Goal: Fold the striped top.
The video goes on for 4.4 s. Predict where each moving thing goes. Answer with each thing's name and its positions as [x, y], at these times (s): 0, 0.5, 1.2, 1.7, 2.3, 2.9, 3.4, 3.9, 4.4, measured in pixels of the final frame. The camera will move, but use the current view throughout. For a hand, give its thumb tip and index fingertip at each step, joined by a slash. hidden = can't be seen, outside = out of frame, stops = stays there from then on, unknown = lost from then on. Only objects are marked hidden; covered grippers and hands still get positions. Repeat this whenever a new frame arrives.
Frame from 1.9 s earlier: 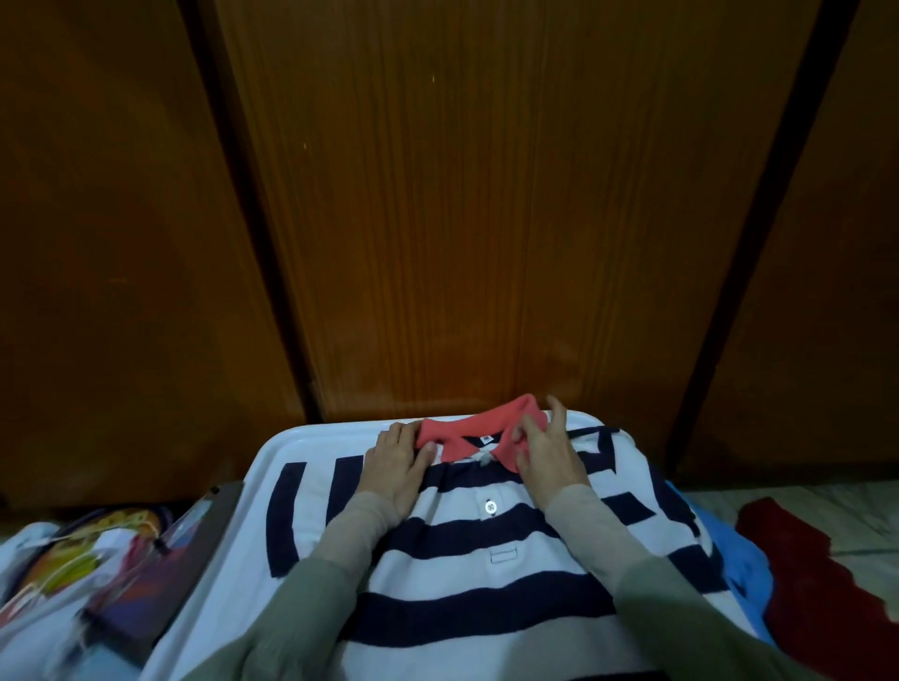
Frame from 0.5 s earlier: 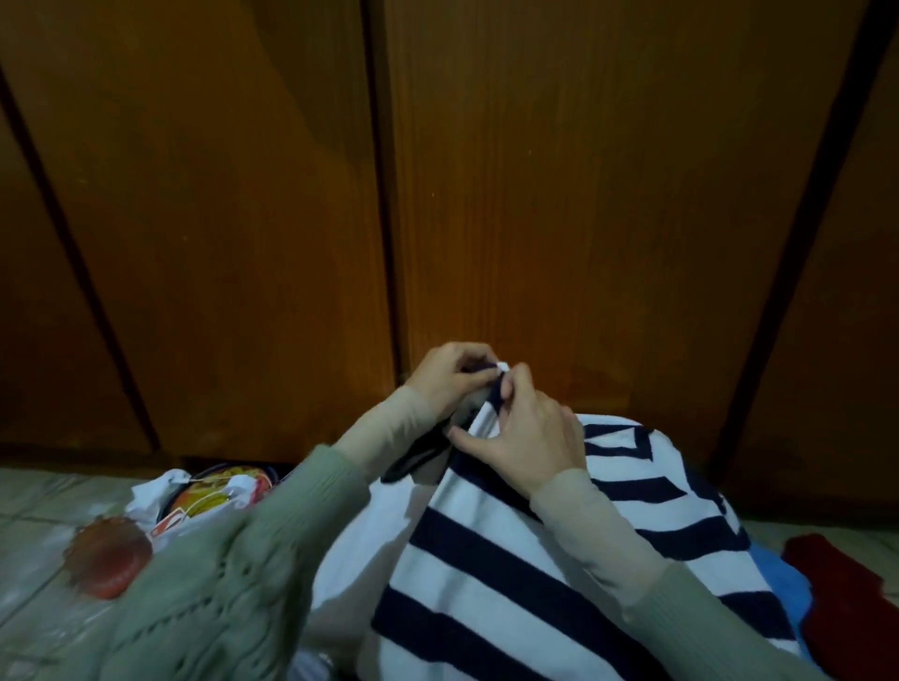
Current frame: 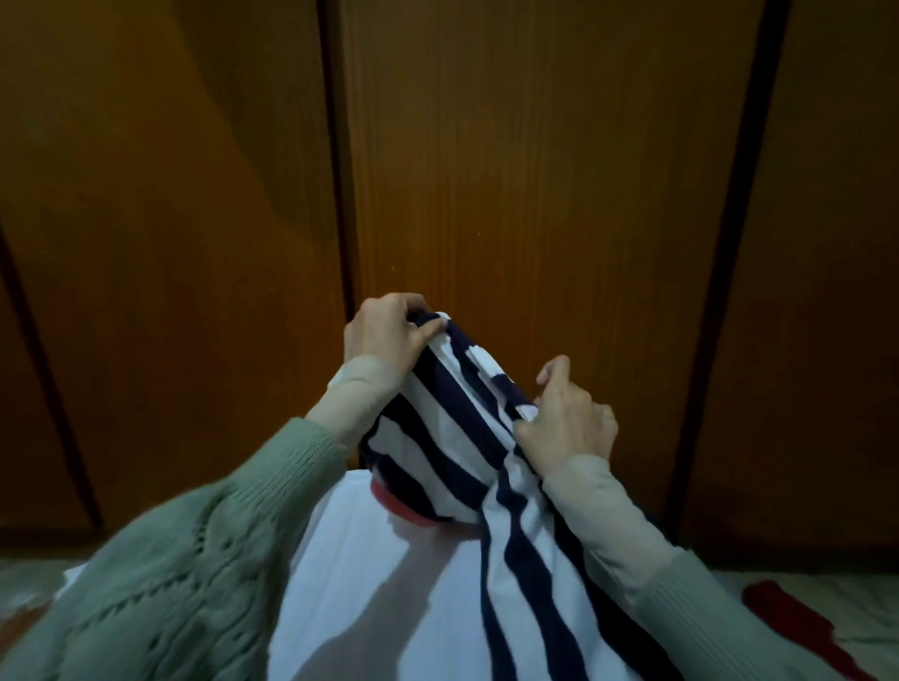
navy and white striped polo shirt: [492, 484] [444, 389] [457, 409] [481, 492] [503, 570] [501, 587] [493, 607] [466, 588] [453, 581]
left hand: [444, 309]/[433, 314] [350, 213]/[342, 228] [330, 222]/[341, 253] unknown
right hand: [527, 408]/[541, 370] [568, 334]/[563, 325] [597, 293]/[590, 293] unknown

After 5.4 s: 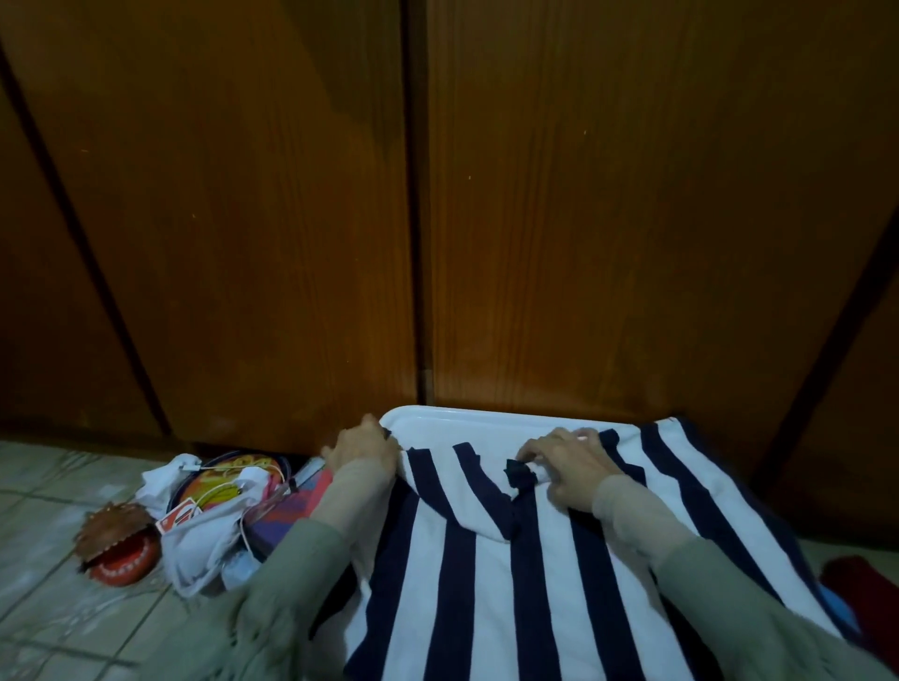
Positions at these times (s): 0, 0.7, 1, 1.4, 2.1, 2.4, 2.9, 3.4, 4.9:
navy and white striped polo shirt: [541, 562] [561, 565] [558, 574] [547, 587] [558, 598] [569, 607] [577, 605] [569, 599] [559, 593]
left hand: [389, 434]/[377, 428] [527, 485]/[533, 457] [522, 462]/[533, 444] [507, 494]/[530, 457] [543, 529]/[575, 467] [657, 532]/[667, 497] [646, 516]/[661, 489] [648, 516]/[659, 490] [597, 505]/[601, 466]
right hand: [553, 472]/[516, 449] [667, 463]/[660, 457] [720, 514]/[699, 487] [731, 505]/[702, 466] [798, 532]/[763, 494] [716, 490]/[691, 485] [759, 505]/[729, 466] [759, 471]/[756, 482] [618, 501]/[618, 461]

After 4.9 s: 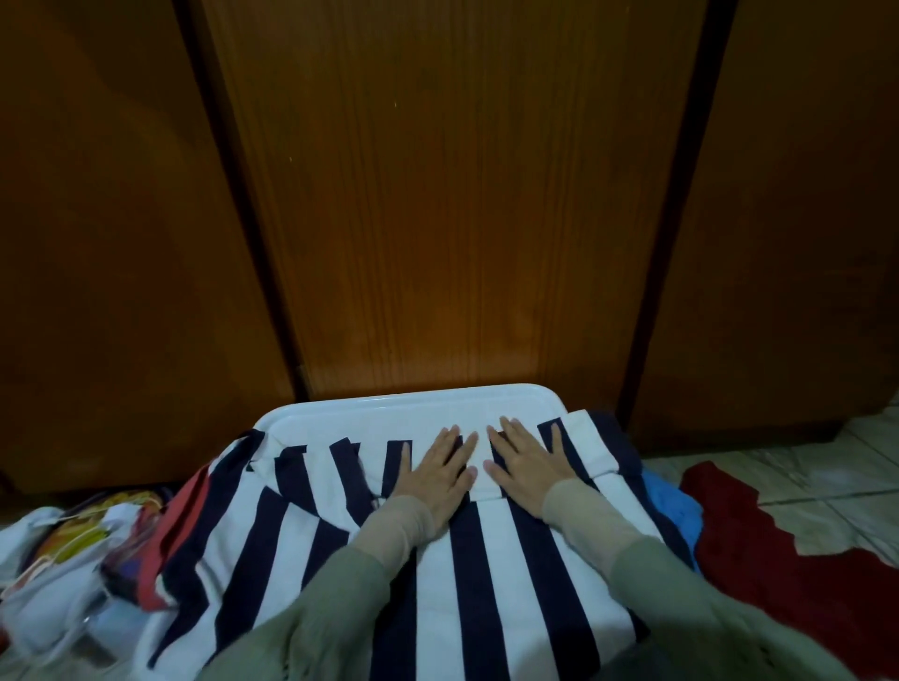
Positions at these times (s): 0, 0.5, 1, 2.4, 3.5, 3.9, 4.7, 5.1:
navy and white striped polo shirt: [442, 555] [437, 550] [434, 551] [410, 544] [416, 561] [410, 554] [413, 541] [405, 544]
left hand: [469, 464]/[473, 427] [446, 472]/[452, 428] [460, 482]/[440, 435] [239, 469]/[245, 458] [262, 458]/[277, 442] [287, 478]/[306, 481] [267, 455]/[272, 463] [268, 465]/[263, 432]
right hand: [488, 457]/[490, 420] [534, 444]/[548, 409] [472, 468]/[467, 428] [313, 475]/[308, 468] [298, 557]/[286, 549] [317, 498]/[310, 505] [366, 446]/[360, 435] [354, 447]/[356, 421]

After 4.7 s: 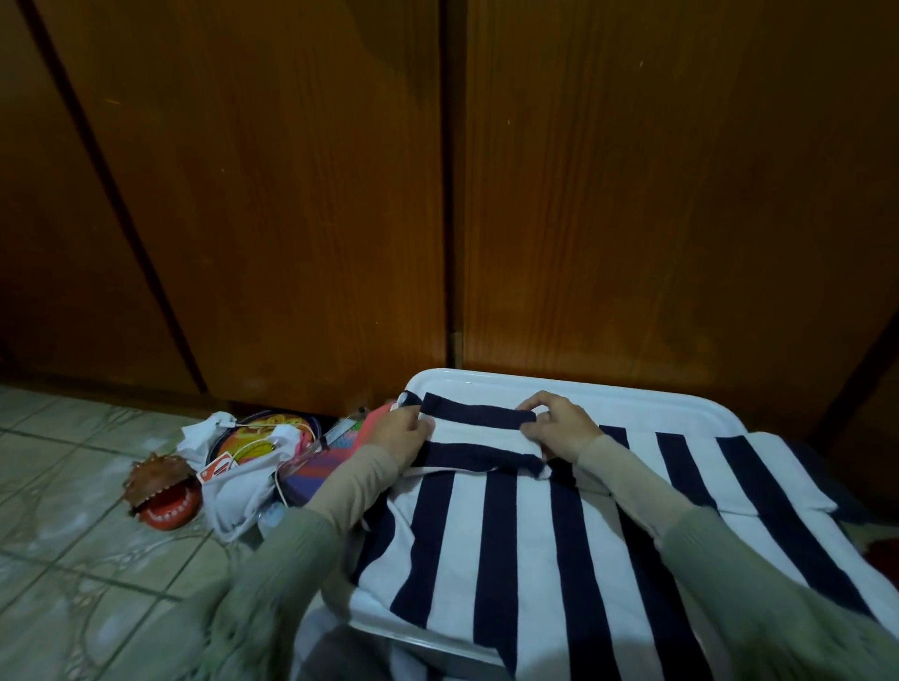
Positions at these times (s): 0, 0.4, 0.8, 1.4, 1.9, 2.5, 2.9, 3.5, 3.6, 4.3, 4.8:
navy and white striped polo shirt: [562, 534] [556, 535] [558, 538] [571, 534] [569, 497] [571, 479] [579, 480] [594, 482] [590, 483] [608, 467] [616, 467]
left hand: [428, 413]/[427, 421] [431, 422]/[428, 390] [473, 443]/[473, 410] [509, 481]/[494, 414] [512, 443]/[498, 386] [521, 420]/[500, 372] [501, 438]/[510, 396] [419, 512]/[450, 492] [405, 517]/[447, 488] [438, 463]/[454, 433] [435, 424]/[457, 427]
right hand: [524, 426]/[518, 414] [513, 424]/[516, 398] [485, 449]/[488, 415] [627, 468]/[635, 421] [620, 434]/[626, 394] [619, 418]/[624, 382] [595, 457]/[574, 428] [538, 555]/[471, 507] [527, 546]/[468, 529] [550, 438]/[546, 457] [566, 471]/[547, 448]

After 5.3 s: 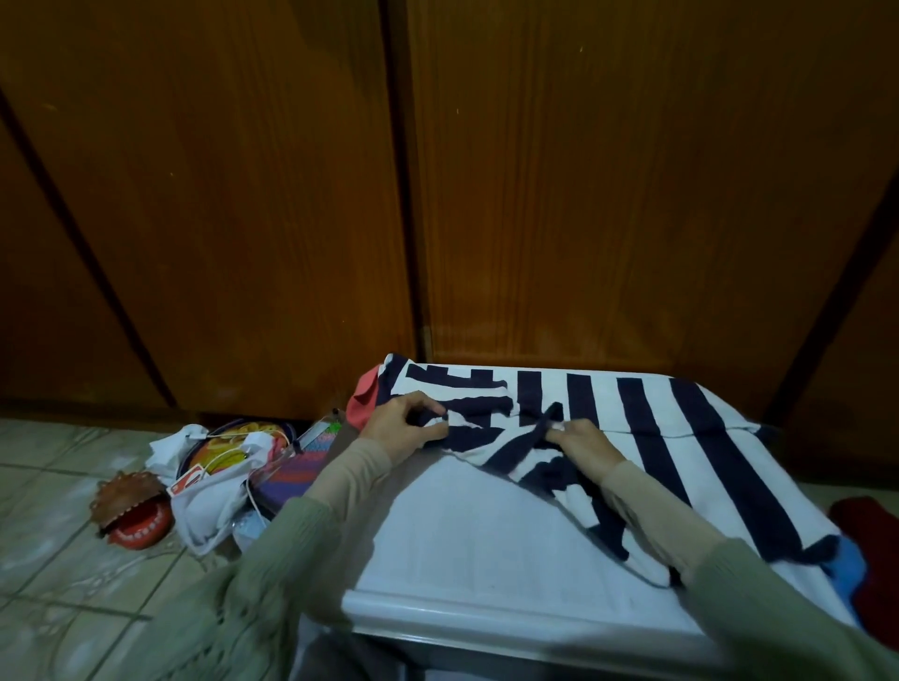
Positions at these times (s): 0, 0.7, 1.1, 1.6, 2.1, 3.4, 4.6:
navy and white striped polo shirt: [583, 449] [588, 462] [559, 466] [553, 480] [549, 472] [544, 431] [533, 422]
left hand: [449, 427]/[444, 414] [438, 391]/[445, 400] [376, 447]/[384, 467] [559, 545]/[565, 524] [663, 585]/[658, 544] [575, 454]/[605, 441] [596, 406]/[588, 404]
right hand: [536, 433]/[536, 445] [520, 397]/[506, 399] [439, 550]/[425, 573] [644, 576]/[614, 542] [725, 525]/[709, 522] [805, 501]/[786, 483] [780, 413]/[796, 424]

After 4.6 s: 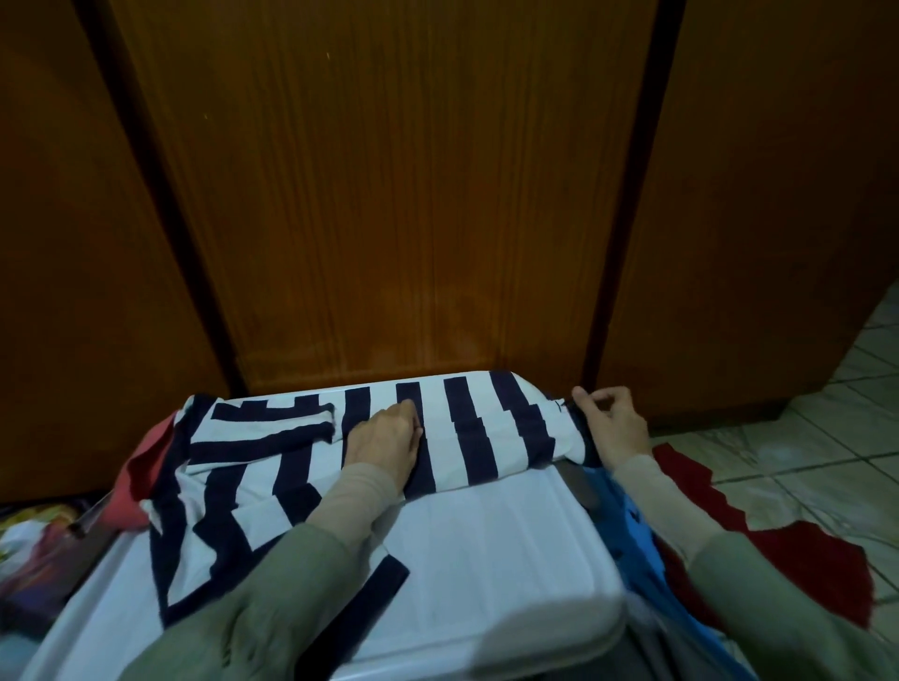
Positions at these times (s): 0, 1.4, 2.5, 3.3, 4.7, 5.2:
navy and white striped polo shirt: [358, 442] [364, 450] [379, 447] [378, 441] [382, 447] [363, 446]
left hand: [418, 414]/[413, 413] [329, 479]/[365, 475] [213, 444]/[210, 425] [245, 428]/[270, 443] [289, 453]/[290, 412] [412, 434]/[401, 424]
right hand: [571, 391]/[586, 398] [404, 521]/[361, 482] [309, 374]/[322, 359] [297, 413]/[277, 410] [342, 452]/[348, 407] [500, 427]/[498, 420]

